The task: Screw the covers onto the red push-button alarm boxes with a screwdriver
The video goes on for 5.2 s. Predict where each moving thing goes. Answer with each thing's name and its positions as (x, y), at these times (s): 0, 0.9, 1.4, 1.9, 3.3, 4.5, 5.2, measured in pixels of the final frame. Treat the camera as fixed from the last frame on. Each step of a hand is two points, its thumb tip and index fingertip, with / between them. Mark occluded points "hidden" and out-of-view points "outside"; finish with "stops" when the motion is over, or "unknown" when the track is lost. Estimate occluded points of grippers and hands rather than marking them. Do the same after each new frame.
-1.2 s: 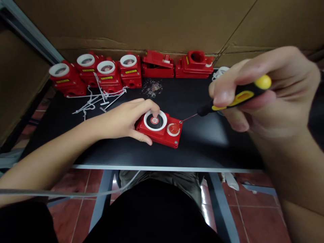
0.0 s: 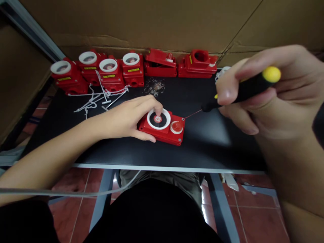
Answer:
black and yellow screwdriver: (238, 92) (239, 81) (240, 82) (238, 84) (240, 82) (251, 82) (249, 80)
left hand: (159, 140)/(156, 120) (159, 141)/(155, 120) (159, 141)/(155, 119) (154, 136)/(155, 120) stops
right hand: (246, 96)/(244, 72) (239, 85)/(240, 54) (249, 93)/(247, 67) (235, 95)/(245, 42) unknown

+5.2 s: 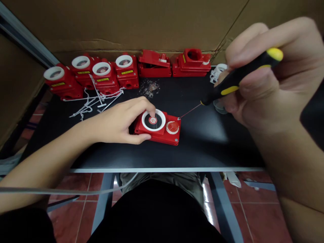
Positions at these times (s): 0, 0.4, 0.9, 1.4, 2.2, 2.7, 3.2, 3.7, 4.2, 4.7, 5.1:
black and yellow screwdriver: (235, 79) (226, 73) (237, 84) (234, 77) (234, 78) (230, 74) (239, 80) (238, 78) (235, 70) (226, 70) (239, 79)
right hand: (245, 78)/(237, 62) (241, 66)/(250, 40) (253, 79)/(232, 67) (256, 68)/(246, 60) unknown

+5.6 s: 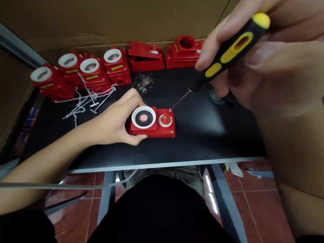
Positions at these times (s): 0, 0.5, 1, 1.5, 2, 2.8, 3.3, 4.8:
black and yellow screwdriver: (223, 59) (219, 56) (223, 60) (226, 57) (218, 58) (228, 42) (186, 101) (251, 25)
left hand: (146, 136)/(144, 116) (147, 136)/(144, 116) (146, 135)/(143, 116) (145, 136)/(143, 116) (145, 135)/(143, 115) (144, 136)/(145, 114) (144, 135)/(144, 114) (151, 131)/(152, 104)
right hand: (231, 63)/(200, 9) (221, 57)/(223, 12) (234, 39)/(195, 51) unknown

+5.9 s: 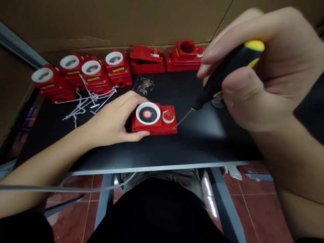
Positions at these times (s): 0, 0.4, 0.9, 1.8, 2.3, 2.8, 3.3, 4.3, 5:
black and yellow screwdriver: (218, 79) (220, 94) (225, 97) (222, 92) (227, 93) (216, 87) (227, 98) hidden hidden
left hand: (149, 135)/(151, 109) (150, 133)/(150, 109) (150, 134)/(151, 109) (152, 136)/(152, 105) (149, 137)/(151, 105) (147, 133)/(151, 101) stops

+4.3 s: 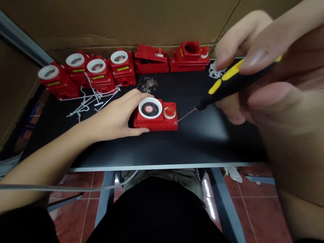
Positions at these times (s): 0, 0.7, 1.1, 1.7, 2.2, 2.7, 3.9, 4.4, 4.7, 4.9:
black and yellow screwdriver: hidden (223, 83) (233, 87) (231, 88) (235, 92) (236, 91) (233, 81) (240, 84) (236, 75) (242, 83)

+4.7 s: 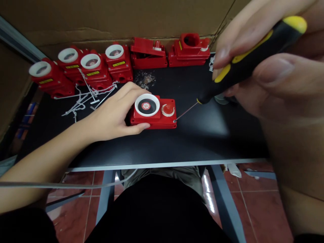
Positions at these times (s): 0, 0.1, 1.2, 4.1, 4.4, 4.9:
black and yellow screwdriver: (241, 66) (248, 74) (245, 73) (256, 33) (232, 63) (219, 74)
small silver screw: (175, 121) (175, 121) (174, 119) (209, 85) (209, 85) (211, 82)
left hand: (150, 129)/(152, 98) (150, 129)/(152, 97) (148, 124)/(150, 103) (144, 125)/(151, 102) (144, 125)/(151, 102) (147, 124)/(151, 102)
right hand: (246, 77)/(236, 41) (226, 92)/(229, 55) unknown

